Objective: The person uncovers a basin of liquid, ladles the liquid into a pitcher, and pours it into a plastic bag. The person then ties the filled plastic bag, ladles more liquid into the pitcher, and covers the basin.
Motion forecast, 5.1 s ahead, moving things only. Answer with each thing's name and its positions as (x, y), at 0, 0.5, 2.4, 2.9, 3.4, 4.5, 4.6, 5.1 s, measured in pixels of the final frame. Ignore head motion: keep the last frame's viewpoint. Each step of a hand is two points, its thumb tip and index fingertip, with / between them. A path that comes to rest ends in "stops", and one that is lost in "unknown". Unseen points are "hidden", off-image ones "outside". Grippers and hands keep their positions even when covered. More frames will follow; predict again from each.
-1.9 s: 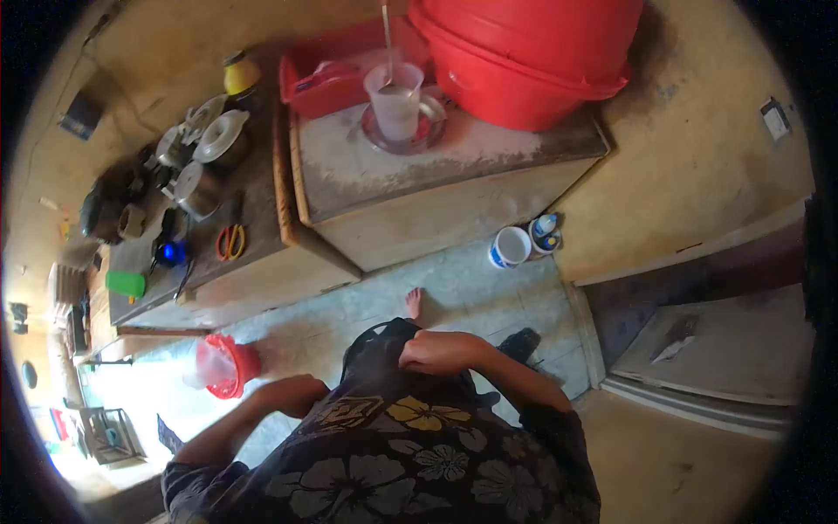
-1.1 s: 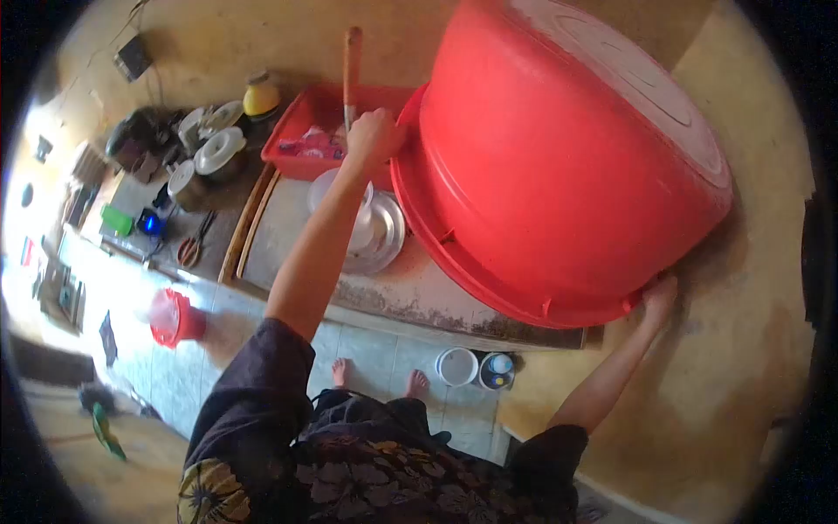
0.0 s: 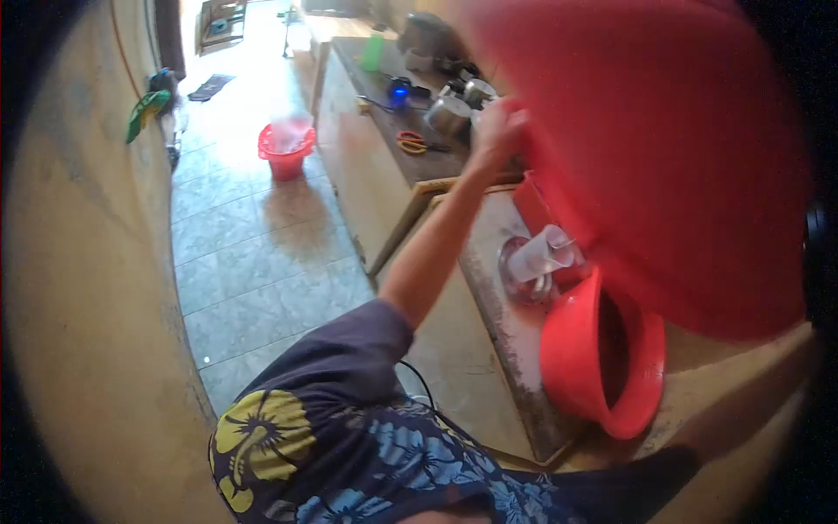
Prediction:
large empty red plastic basin: (655, 151) (274, 274) (374, 279) stops
translucent plastic measuring pitcher: (540, 254) (540, 254) (540, 254) (540, 254) (551, 272) (662, 259) (662, 272) (655, 277)
metal ladle with orange handle: (566, 245) (566, 245) (592, 236) (599, 232) (601, 234) (635, 348) (632, 349) (616, 354)
left hand: (528, 115)/(529, 115) (233, 430)/(240, 436) (568, 225)/(571, 224) (510, 242)/(511, 240) (555, 235)/(551, 239) (680, 204)/(679, 213) (682, 222)/(674, 232) (679, 240)/(670, 249)
right hand: (710, 230)/(712, 216) (256, 207)/(256, 201) (634, 218)/(639, 214) (632, 224)/(634, 225) (630, 224)/(633, 223) (638, 368)/(637, 372) (633, 366)/(633, 371) (618, 373)/(618, 375)

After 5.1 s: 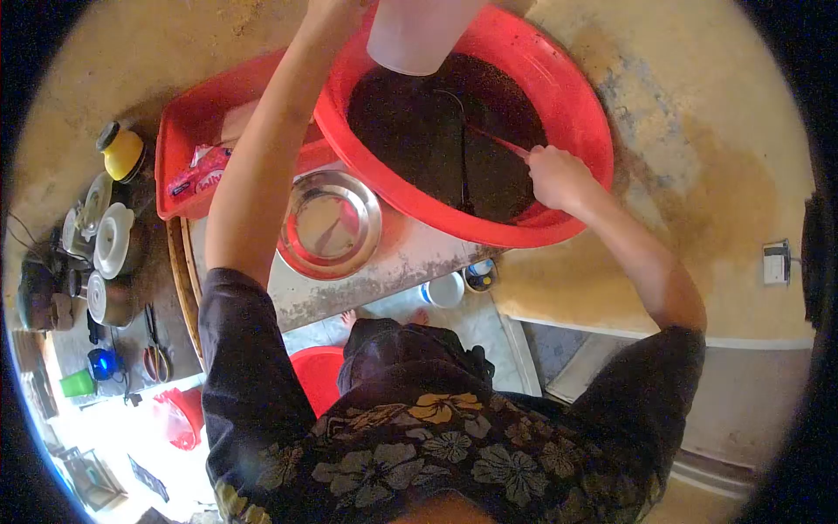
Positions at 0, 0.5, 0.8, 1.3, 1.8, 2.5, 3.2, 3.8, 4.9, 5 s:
translucent plastic measuring pitcher: (419, 29) (394, 27) (404, 33) (415, 31) (435, 36) (497, 56) (487, 29) (443, 9) outside outside
metal ladle with orange handle: (501, 141) (522, 156) (519, 148) (532, 133) (571, 167) (631, 96) (665, 78) (673, 84) (558, 144) (557, 154)
left hand: outside outside outside outside outside outside/(493, 18) outside outside outside outside
right hand: (543, 174)/(541, 165) (558, 180)/(574, 188) (551, 170)/(567, 179) (567, 159)/(581, 167) (606, 187)/(621, 199) (680, 141)/(689, 142) (711, 145)/(708, 121) (695, 125)/(693, 118) (580, 163)/(581, 162) (580, 173)/(581, 171)

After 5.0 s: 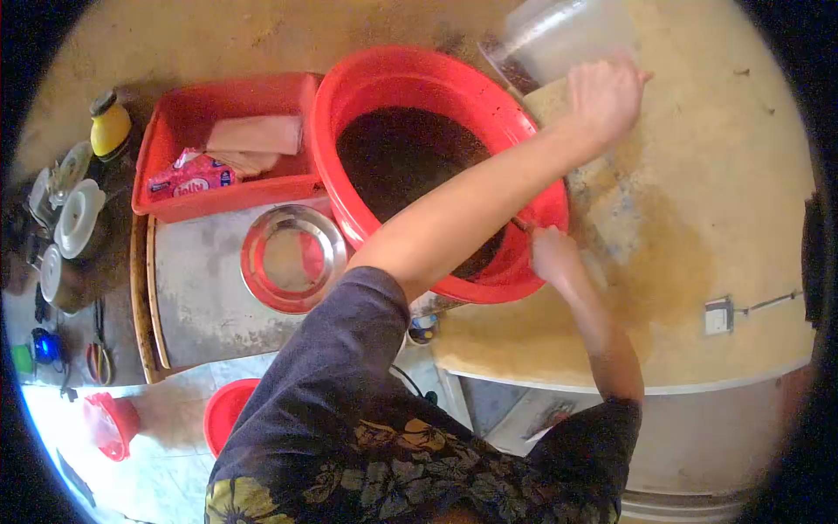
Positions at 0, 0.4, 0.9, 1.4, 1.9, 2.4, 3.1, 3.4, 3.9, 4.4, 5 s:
translucent plastic measuring pitcher: (560, 39) (551, 24) (402, 70) (399, 78) (427, 84) (498, 102) (587, 76) stops
metal ladle with orange handle: (520, 223) (523, 236) (531, 234) (529, 224) (551, 211) (647, 141) (727, 128) stops
left hand: (647, 80)/(618, 80) (623, 77)/(608, 61) (481, 31)/(458, 47) (477, 41)/(455, 34) (479, 85)/(467, 93) (539, 132)/(530, 123) (642, 117)/(635, 104) (644, 116)/(635, 101) (648, 116)/(640, 101) (667, 121)/(642, 103) (656, 118)/(634, 100)
right hand: (538, 241)/(540, 239) (556, 257)/(557, 257) (564, 250)/(563, 258) (558, 239)/(558, 246) (582, 225)/(583, 235) (696, 174)/(689, 177) (784, 189)/(777, 178) (788, 187)/(782, 174) (792, 191)/(787, 181) stops

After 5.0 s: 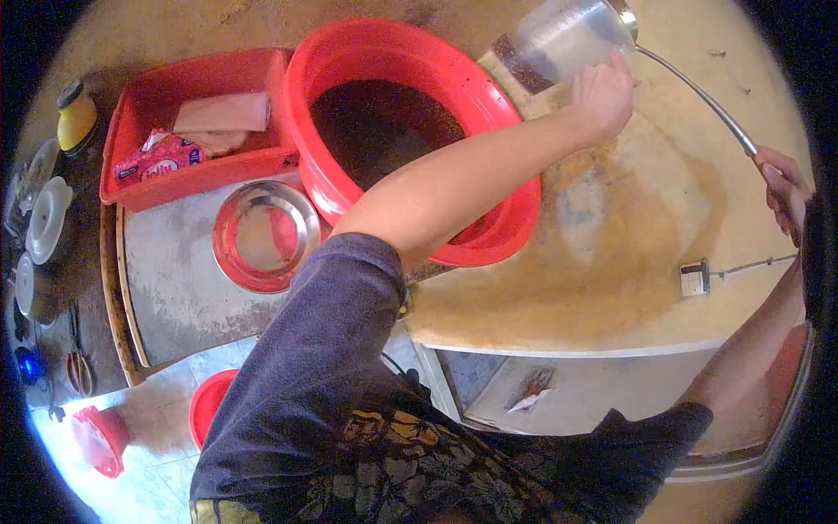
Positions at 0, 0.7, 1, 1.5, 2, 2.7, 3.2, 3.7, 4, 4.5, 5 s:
translucent plastic measuring pitcher: (566, 42) (537, 46) (485, 34) (329, 27) (239, 249) (265, 237) stops
metal ladle with orange handle: (704, 98) (672, 92) (599, 154) (517, 169) (519, 196) (551, 211) hidden hidden hidden hidden (481, 150)
left hand: (631, 86)/(609, 69) (600, 86)/(579, 75) (565, 54)/(537, 48) (461, 65)/(415, 53) (322, 277)/(299, 272) (326, 264)/(307, 254) (326, 273)/(302, 266) (325, 276)/(306, 272) (326, 276)/(309, 272) (325, 274)/(310, 271) (306, 245)/(313, 245)
right hand: (766, 160)/(761, 156) (725, 151)/(709, 154) (633, 170)/(626, 179) (568, 187)/(566, 195) (544, 200)/(543, 204) (538, 198)/(537, 198) (555, 182)/(561, 173) (566, 161)/(572, 155) (566, 162)/(573, 158) (570, 162)/(577, 154) (528, 182)/(525, 168)

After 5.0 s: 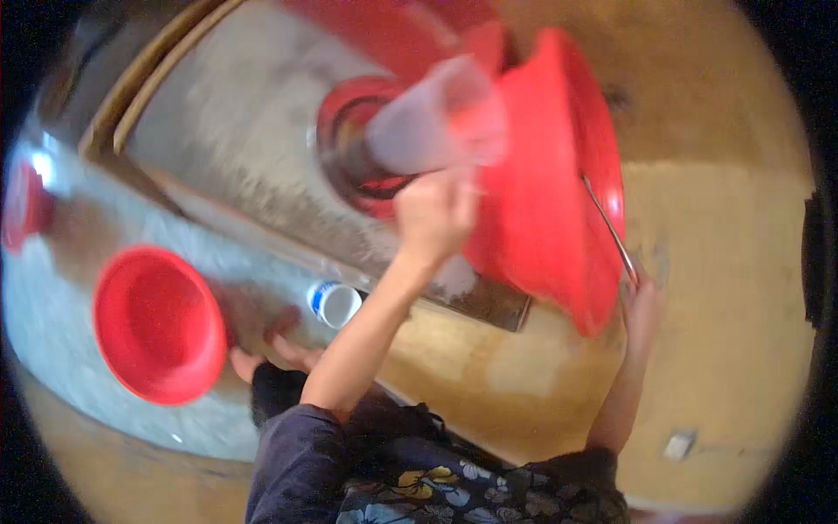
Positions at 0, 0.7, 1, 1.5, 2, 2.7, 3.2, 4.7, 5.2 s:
translucent plastic measuring pitcher: (426, 124) (663, 32) (692, 42) (625, 102) (569, 116) (582, 156) (592, 110) (556, 128) (578, 131)
metal ladle with orange handle: (611, 229) (615, 211) (600, 197) (598, 206) (634, 249) (722, 251) (627, 217) (689, 219) (679, 232)
right hand: (632, 279)/(634, 266) (619, 260)/(620, 255) (613, 228)/(607, 228) (621, 234)/(617, 243) (662, 276)/(656, 283) (729, 259)/(727, 253) (640, 260)/(633, 259) (718, 255)/(709, 259) (701, 264)/(690, 270)

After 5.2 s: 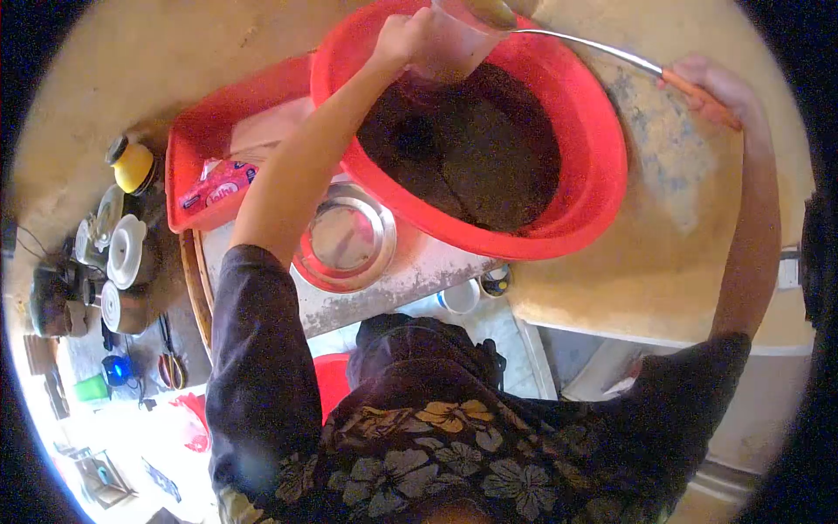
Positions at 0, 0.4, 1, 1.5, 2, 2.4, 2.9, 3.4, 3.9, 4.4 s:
translucent plastic measuring pitcher: (454, 46) (440, 35) (248, 162) (312, 208) (354, 222) (348, 231) stops
metal ladle with orange handle: (615, 51) (620, 95) (582, 138) (575, 147) (612, 179) (620, 226) hidden hidden hidden (553, 155)
left hand: (421, 12)/(424, 39) outside/(403, 12) (116, 166)/(139, 223) (277, 277)/(305, 292) (323, 278)/(337, 284) (327, 298)/(320, 297) (394, 361)/(391, 357) (401, 370)/(399, 365) (398, 373)/(395, 372) (362, 367)/(361, 367)
right hand: (672, 65)/(668, 82) (667, 115)/(660, 127) (620, 146)/(622, 146) (617, 157)/(619, 163) (644, 212)/(632, 184) (631, 246)/(620, 216) (644, 211)/(651, 191) (614, 214)/(623, 178) (597, 197)/(609, 187) (624, 195)/(617, 174)

